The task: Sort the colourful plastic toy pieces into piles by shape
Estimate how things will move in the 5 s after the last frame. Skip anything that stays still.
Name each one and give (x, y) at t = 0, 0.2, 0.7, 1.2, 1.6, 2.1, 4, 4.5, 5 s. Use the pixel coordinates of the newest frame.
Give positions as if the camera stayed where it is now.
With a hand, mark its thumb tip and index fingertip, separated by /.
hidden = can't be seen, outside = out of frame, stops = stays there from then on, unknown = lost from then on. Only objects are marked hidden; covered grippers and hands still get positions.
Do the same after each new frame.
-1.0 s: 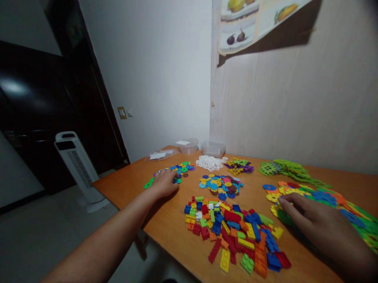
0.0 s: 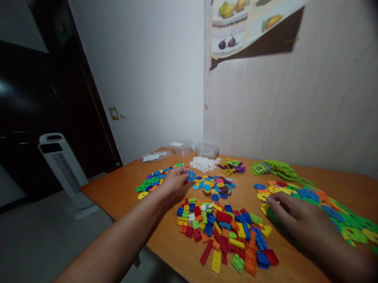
blue snowflake disc: (191, 176) (210, 183) (263, 193) hidden hidden hidden hidden hidden hidden
left hand: (190, 178)/(191, 178) (207, 182)/(207, 180) (245, 195)/(243, 194) (217, 167)/(214, 171) (215, 166)/(214, 169) (212, 162)/(210, 167) (175, 153)/(177, 152) (190, 170)/(188, 169) (184, 176)/(184, 176)
right hand: (268, 202)/(270, 207) (264, 202)/(262, 206) (269, 194)/(268, 206) unknown

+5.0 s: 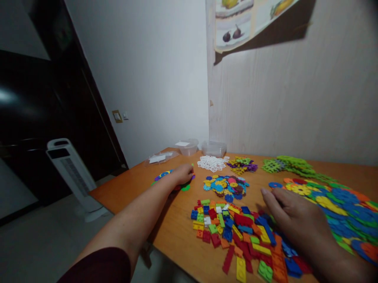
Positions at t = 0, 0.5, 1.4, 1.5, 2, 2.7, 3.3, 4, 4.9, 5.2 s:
left hand: (193, 176)/(193, 177) (204, 195)/(201, 198) (193, 168)/(194, 165) (193, 169)/(194, 168) (195, 172)/(195, 173) unknown
right hand: (262, 194)/(276, 211) (263, 193)/(277, 210) (261, 195)/(275, 212) (261, 195)/(275, 212) (262, 194)/(275, 210) (262, 194)/(273, 207) (261, 195)/(275, 210) (256, 193)/(250, 186) unknown

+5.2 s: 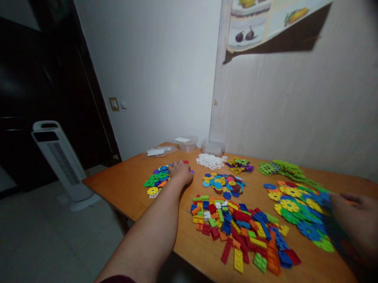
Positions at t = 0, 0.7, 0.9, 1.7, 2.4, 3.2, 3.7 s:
purple snowflake disc: (192, 172) (193, 171) (194, 171) (254, 191) (289, 197) (325, 204) (325, 204)
left hand: (191, 173)/(188, 172) (193, 172)/(189, 169) (193, 172)/(190, 169) (252, 189)/(248, 185) (215, 173)/(212, 175) (221, 196)/(229, 200) (225, 197)/(231, 199)

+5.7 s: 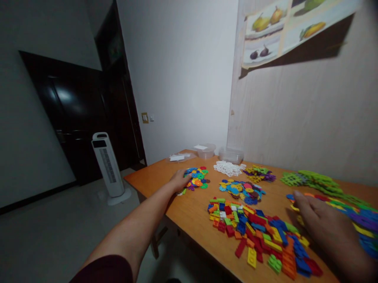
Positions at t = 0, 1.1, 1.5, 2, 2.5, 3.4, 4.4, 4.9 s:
orange snowflake disc: hidden (244, 184) (309, 188) hidden hidden (364, 217) hidden hidden
green snowflake disc: (204, 186) (204, 186) (204, 186) (204, 186) (205, 185) (232, 179) hidden hidden
left hand: (192, 176)/(189, 172) (241, 183)/(242, 186) (267, 189)/(266, 188) (200, 169)/(200, 171) (203, 188)/(203, 186) (230, 177)/(228, 179) (217, 173)/(217, 176) (191, 175)/(191, 173)
right hand: (295, 201)/(293, 207) (278, 194)/(273, 197) (317, 188)/(312, 199) unknown

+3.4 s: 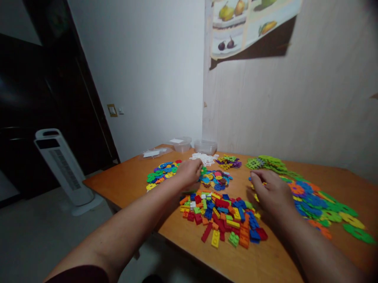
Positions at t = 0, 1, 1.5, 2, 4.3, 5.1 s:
left hand: (202, 168)/(200, 170) (190, 166)/(190, 169) (165, 171)/(166, 169) (170, 171)/(170, 172) (172, 178)/(171, 179) (171, 177)/(171, 178)

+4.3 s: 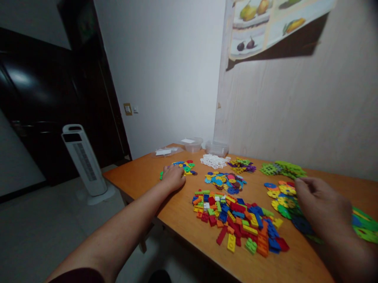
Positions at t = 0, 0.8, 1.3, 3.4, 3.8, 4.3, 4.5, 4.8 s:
left hand: (183, 177)/(183, 178) (183, 176)/(183, 177) (182, 174)/(183, 175) (161, 160)/(166, 163) (161, 158)/(167, 160) (164, 159)/(170, 162) stops
right hand: (298, 182)/(297, 185) (296, 181)/(295, 184) (295, 182)/(294, 184) (223, 181)/(222, 182) (186, 183)/(185, 180) (183, 177)/(187, 181) (181, 178)/(186, 179) (196, 172)/(200, 175)

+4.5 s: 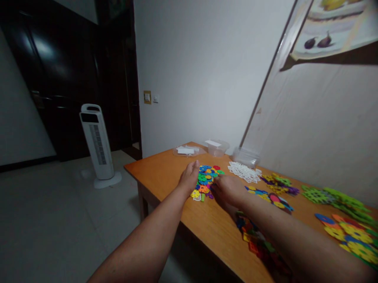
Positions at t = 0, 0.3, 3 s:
right hand: (213, 185)/(216, 188) (232, 183)/(235, 187) (347, 213)/(354, 225)

